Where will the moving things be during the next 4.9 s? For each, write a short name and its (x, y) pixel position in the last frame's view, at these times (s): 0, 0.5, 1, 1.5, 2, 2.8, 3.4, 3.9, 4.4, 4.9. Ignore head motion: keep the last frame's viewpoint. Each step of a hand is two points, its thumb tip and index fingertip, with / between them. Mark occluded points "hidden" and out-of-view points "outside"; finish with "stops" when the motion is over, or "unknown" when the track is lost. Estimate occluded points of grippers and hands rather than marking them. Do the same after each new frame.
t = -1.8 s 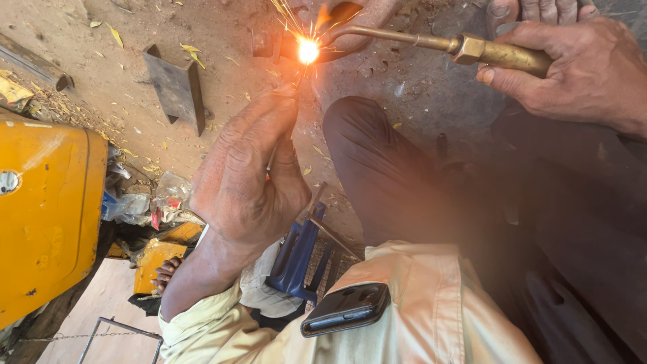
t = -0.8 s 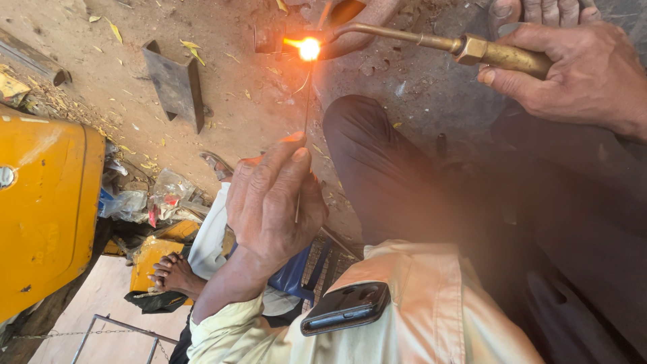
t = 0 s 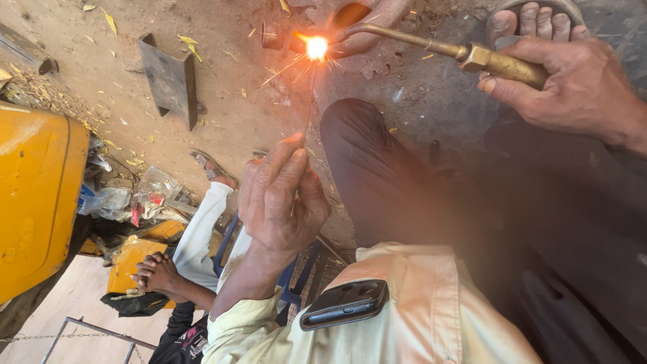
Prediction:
brass gas welding torch: (475, 58) (471, 56) (472, 55) (523, 32) (483, 54) (480, 54) (478, 55) (486, 59) (482, 57) (480, 56)
left hand: (305, 158)/(298, 152) (307, 159)/(299, 153) (306, 156)/(298, 149) (312, 153)/(306, 149) (317, 173)/(314, 164) (311, 165)/(310, 157) (311, 165)/(311, 157) (306, 166)/(303, 158) (301, 161)/(297, 154) (300, 157)/(297, 151)
right hand: (487, 91)/(499, 67) (485, 92)/(497, 67) (486, 90)/(496, 67) (509, 72)/(516, 57) (497, 89)/(506, 65) (490, 87)/(502, 65) (491, 90)/(502, 64) (497, 93)/(505, 71) (494, 91)/(501, 68) (492, 90)/(502, 68)

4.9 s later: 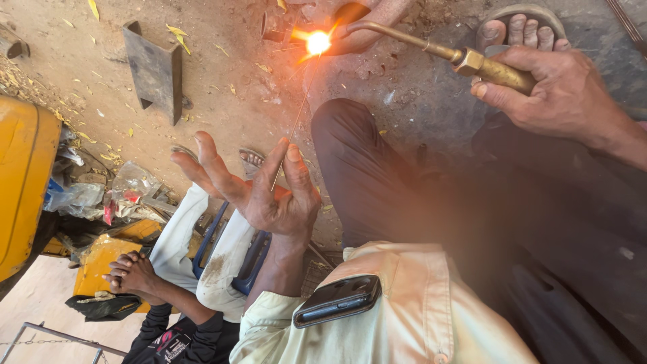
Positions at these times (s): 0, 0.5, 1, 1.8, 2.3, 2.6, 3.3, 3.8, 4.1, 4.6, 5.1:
brass gas welding torch: (468, 63) (467, 62) (468, 64) (481, 65) (461, 67) stops
thin metal filler rod: (296, 124) (295, 124) (296, 124) (295, 120) (291, 109) (292, 109) (290, 104) (291, 106) (291, 107) (287, 108) (291, 100)
left hand: (292, 152)/(289, 145) (296, 151)/(291, 143) (295, 150)/(293, 143) (295, 144)/(288, 137) (275, 162)/(261, 153) (275, 160)/(262, 154) (276, 152)/(262, 145) (275, 153)/(263, 145) (275, 154)/(262, 146) (273, 155)/(259, 148) (277, 146)/(263, 139)
right hand: (478, 95)/(488, 75) (477, 94)/(487, 74) (478, 96)/(486, 76) (485, 101)/(490, 98) (472, 102)/(479, 104) (471, 102)/(480, 103) (471, 99)/(483, 103) (471, 102)/(482, 104) (469, 101)/(480, 103) (472, 97)/(486, 103) (470, 97)/(481, 96)

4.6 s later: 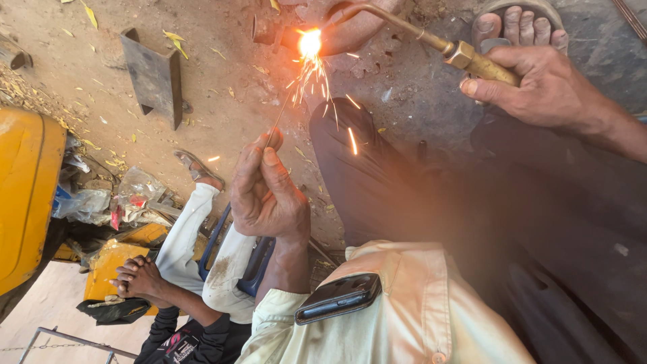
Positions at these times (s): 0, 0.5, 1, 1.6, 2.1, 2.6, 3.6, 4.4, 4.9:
brass gas welding torch: (460, 56) (455, 57) (455, 56) (459, 57) (464, 57) (472, 59) (475, 56) (492, 59) (473, 78)
thin metal filler rod: (283, 108) (287, 100) (288, 99) (288, 102) (296, 109) (300, 111) (302, 111) (260, 66) outside
left hand: (270, 155)/(256, 149) (275, 146)/(260, 140) (277, 146)/(260, 138) (278, 151)/(262, 143) (284, 156)/(271, 152) (291, 156)/(276, 153) (297, 155)/(281, 152) (218, 72)/(193, 53) outside
right hand: (469, 92)/(484, 97) (467, 92)/(479, 90) (466, 89)/(476, 86) (470, 91)/(478, 84) (475, 90)/(482, 77) (481, 90)/(483, 70) (485, 87)/(494, 62) (497, 102)/(502, 95) (480, 99)/(482, 92)

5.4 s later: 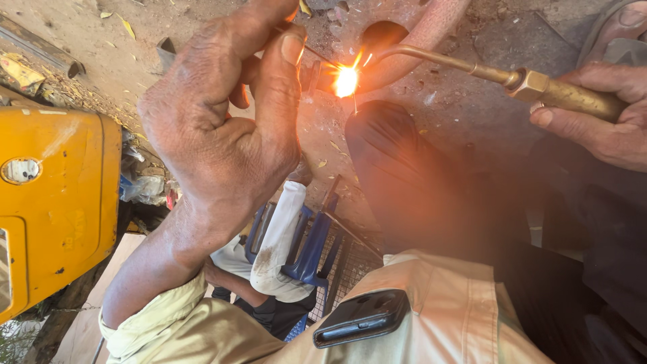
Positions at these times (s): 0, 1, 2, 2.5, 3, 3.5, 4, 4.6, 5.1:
left hand: (279, 56)/(282, 20) (272, 60)/(285, 13) (295, 52)/(307, 3) (300, 56)/(318, 5) (314, 69)/(340, 3) (330, 67)/(361, 12) (336, 80)/(368, 16) (333, 83)/(371, 23) (332, 85)/(365, 23)

